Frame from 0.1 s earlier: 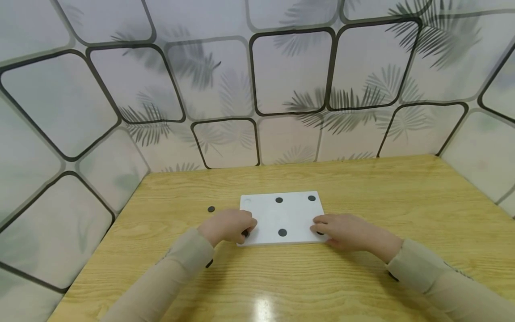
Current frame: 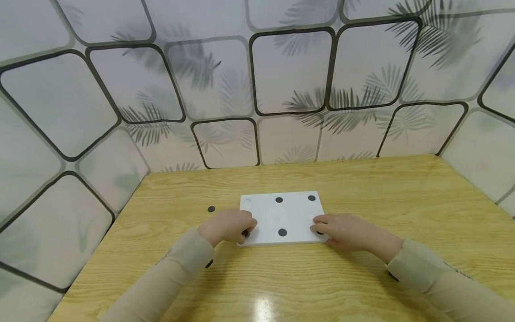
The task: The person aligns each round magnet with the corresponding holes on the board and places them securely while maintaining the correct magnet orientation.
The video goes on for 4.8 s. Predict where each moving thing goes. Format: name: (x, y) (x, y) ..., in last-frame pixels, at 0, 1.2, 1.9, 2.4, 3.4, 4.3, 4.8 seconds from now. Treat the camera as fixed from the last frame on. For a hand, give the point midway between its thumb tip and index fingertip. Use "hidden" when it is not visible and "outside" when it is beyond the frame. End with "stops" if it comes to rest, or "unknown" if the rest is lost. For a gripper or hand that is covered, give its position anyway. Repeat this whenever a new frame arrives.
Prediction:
left hand: (243, 235) (242, 234) (243, 236) (244, 236) (238, 222) (217, 209) (216, 208)

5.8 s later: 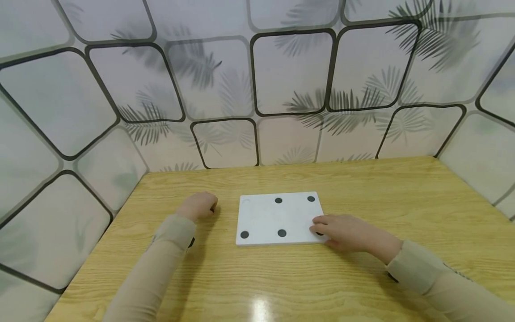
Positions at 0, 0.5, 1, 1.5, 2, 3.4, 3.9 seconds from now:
round black magnet: (212, 209) (217, 210) (230, 205) (239, 203) (242, 201) (248, 201) (248, 203)
left hand: (212, 212) (216, 212) (230, 207) (240, 205) (243, 204) stops

